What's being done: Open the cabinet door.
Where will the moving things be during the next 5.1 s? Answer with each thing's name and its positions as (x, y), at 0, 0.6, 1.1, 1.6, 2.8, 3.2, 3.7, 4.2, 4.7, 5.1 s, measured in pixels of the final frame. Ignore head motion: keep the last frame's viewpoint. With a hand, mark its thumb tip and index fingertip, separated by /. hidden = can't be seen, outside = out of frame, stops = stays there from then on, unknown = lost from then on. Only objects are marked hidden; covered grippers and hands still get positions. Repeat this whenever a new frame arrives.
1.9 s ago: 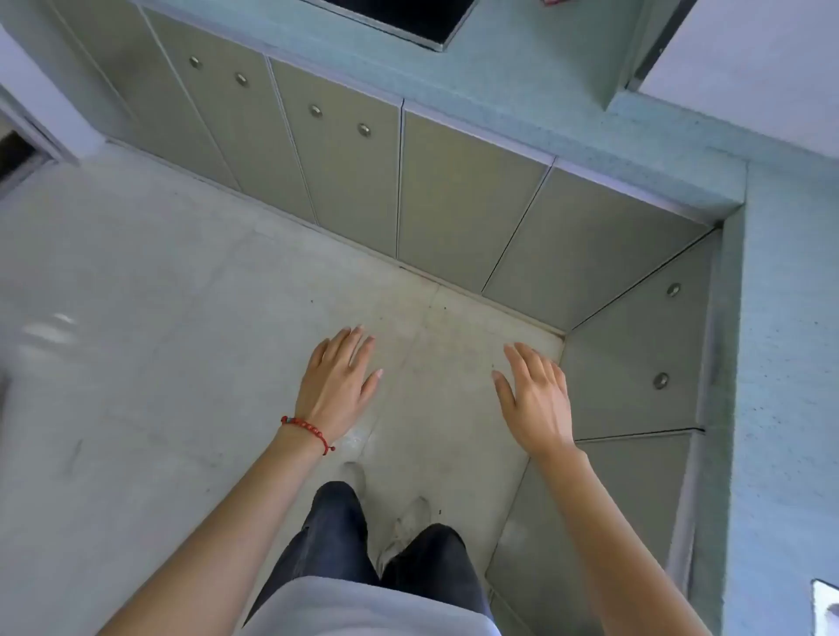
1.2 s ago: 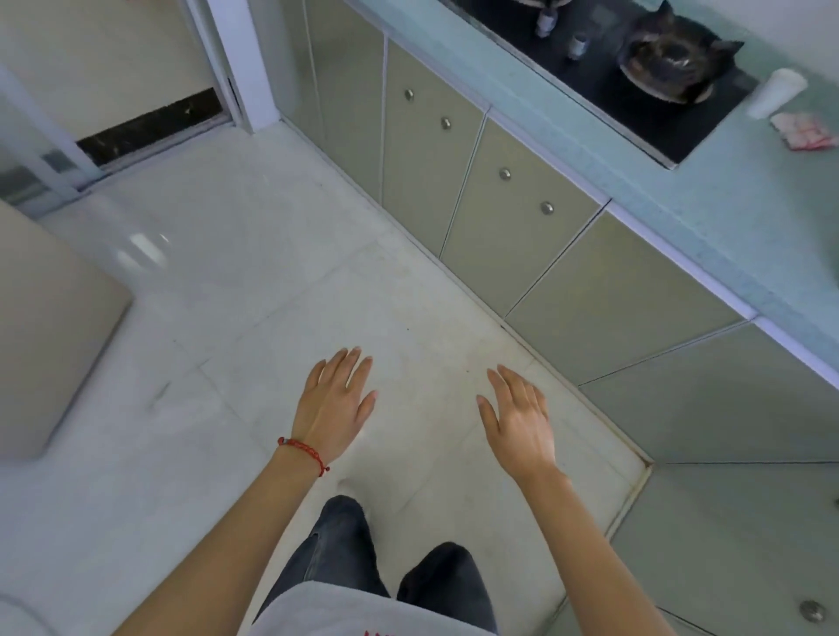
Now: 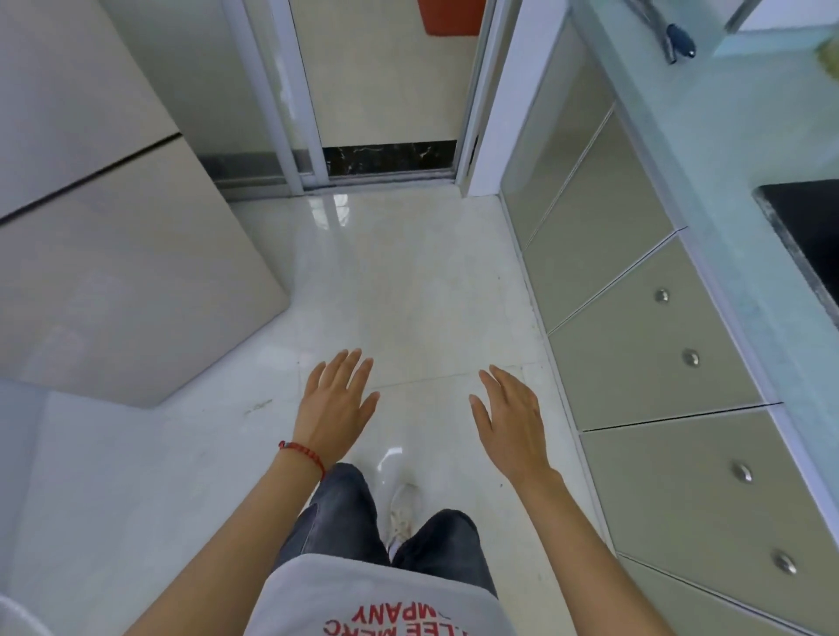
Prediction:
left-hinged cabinet door: (553, 138) (553, 138) (553, 138) (553, 138) (553, 138) (553, 138) (554, 144) (544, 129) (533, 115) (524, 108)
right-hinged cabinet door: (598, 223) (598, 223) (598, 223) (598, 223) (598, 223) (598, 223) (603, 229) (595, 226) (583, 236) (577, 232)
left hand: (376, 378)/(361, 377) (370, 205)/(362, 202) (408, 122)/(400, 128) (478, 48)/(464, 73) (585, 77)/(589, 81) (602, 83)/(605, 87) (609, 87)/(616, 78) (577, 86)/(578, 81) (551, 82)/(549, 74) (525, 74)/(525, 64)
right hand: (475, 395)/(482, 380) (450, 216)/(460, 211) (471, 117)/(478, 142) (522, 63)/(520, 97) (600, 106)/(605, 115) (613, 113)/(619, 104) (610, 114)/(621, 104) (587, 113)/(590, 108) (564, 123)/(558, 128) (552, 129)/(547, 131)

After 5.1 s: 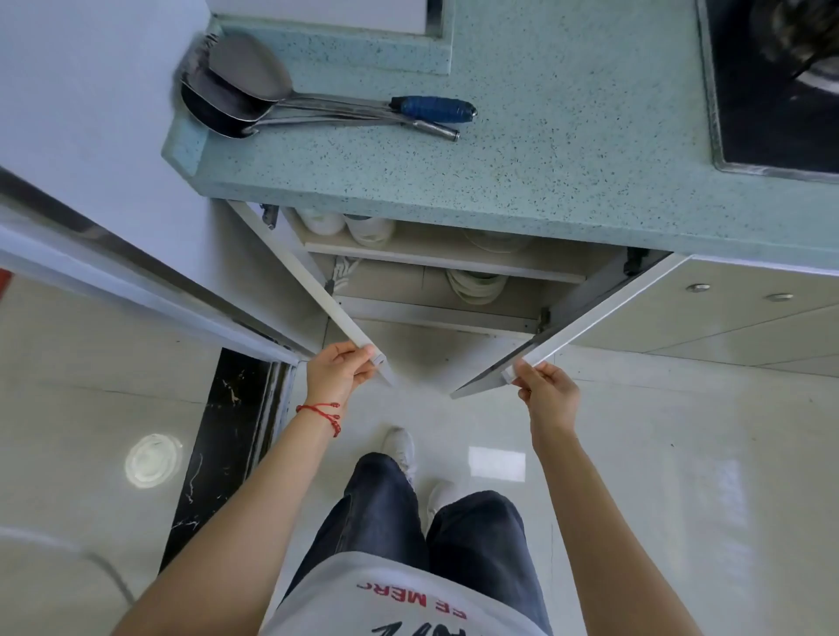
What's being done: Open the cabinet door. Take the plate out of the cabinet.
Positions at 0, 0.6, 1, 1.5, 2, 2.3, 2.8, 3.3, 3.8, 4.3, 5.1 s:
left-hinged cabinet door: (312, 295) (307, 306) (299, 307) (292, 315) (289, 311) (282, 317) (375, 321) stops
right-hinged cabinet door: (564, 328) (576, 338) (582, 354) (596, 360) (601, 361) (605, 354) (586, 359) stops
left hand: (372, 347)/(364, 347) (335, 378)/(333, 382) (311, 396)/(309, 402) (266, 419)/(265, 427) (242, 424)/(239, 419) (226, 439)/(230, 442) (347, 447)/(341, 419) (420, 404)/(404, 379) (467, 345)/(453, 335) (470, 318)/(460, 307) (473, 291)/(467, 277)
right hand: (515, 361)/(521, 373) (564, 416)/(569, 428) (596, 439)/(597, 455) (638, 465)/(636, 466) (656, 487)/(657, 474) (655, 500)/(653, 491) (482, 451)/(490, 433) (502, 406)/(511, 382) (529, 346)/(537, 328) (507, 323)/(514, 309) (497, 293)/(503, 283)

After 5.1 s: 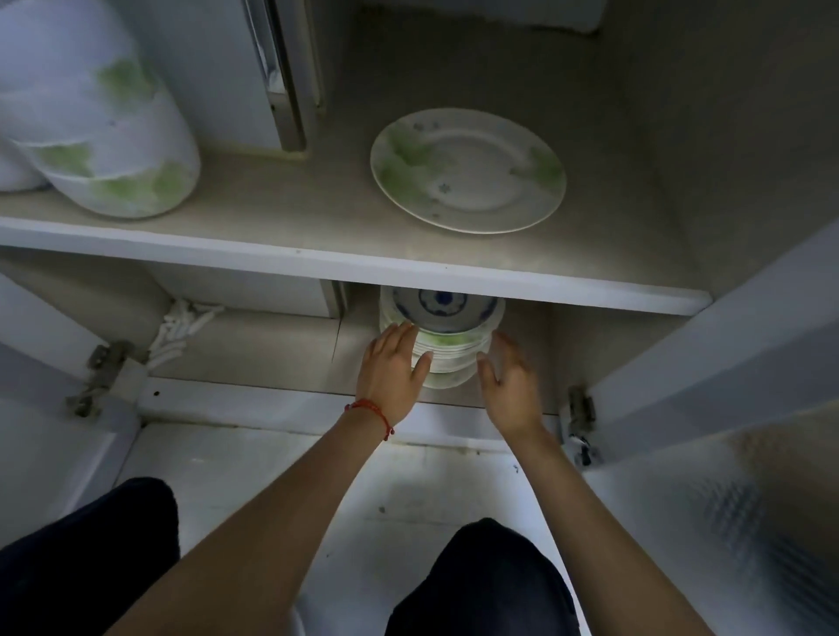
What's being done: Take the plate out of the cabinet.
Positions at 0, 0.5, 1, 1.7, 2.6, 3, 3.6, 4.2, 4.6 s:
blue and white floral plate: (443, 300) (443, 300) (437, 303) (436, 311) (445, 332) (444, 352) (443, 363) (454, 393) (472, 425)
left hand: (427, 350)/(413, 323) (403, 325)/(390, 306) (409, 316)/(406, 311) (413, 323)/(403, 317) (412, 342)/(394, 326) (394, 342)/(390, 330) (391, 355)/(387, 340) (386, 393)/(379, 375) (378, 419)/(376, 398)
right hand: (480, 356)/(491, 334) (474, 332)/(484, 320) (472, 320)/(475, 326) (474, 328)/(479, 321) (482, 343)/(489, 326) (498, 351)/(501, 334) (494, 365)/(497, 344) (507, 393)/(505, 371) (525, 421)/(524, 397)

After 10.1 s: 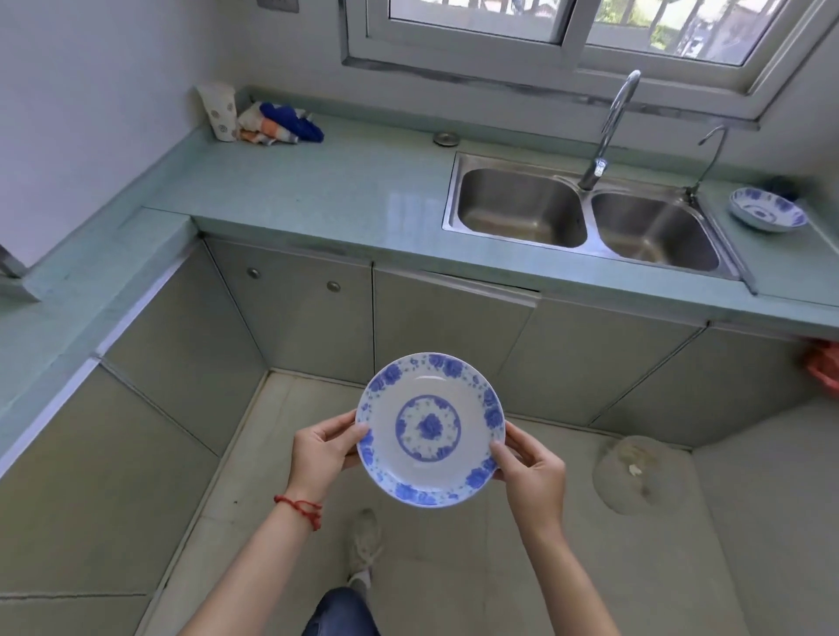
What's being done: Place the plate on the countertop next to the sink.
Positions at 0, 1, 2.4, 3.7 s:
blue and white floral plate: (429, 429) (395, 222) (365, 184) (367, 169)
left hand: (369, 426)/(370, 412) (359, 221)/(356, 217) (333, 183)/(331, 184) (338, 168)/(335, 170)
right hand: (490, 441)/(495, 417) (434, 225)/(436, 216) (394, 184)/(396, 181) (395, 169)/(398, 169)

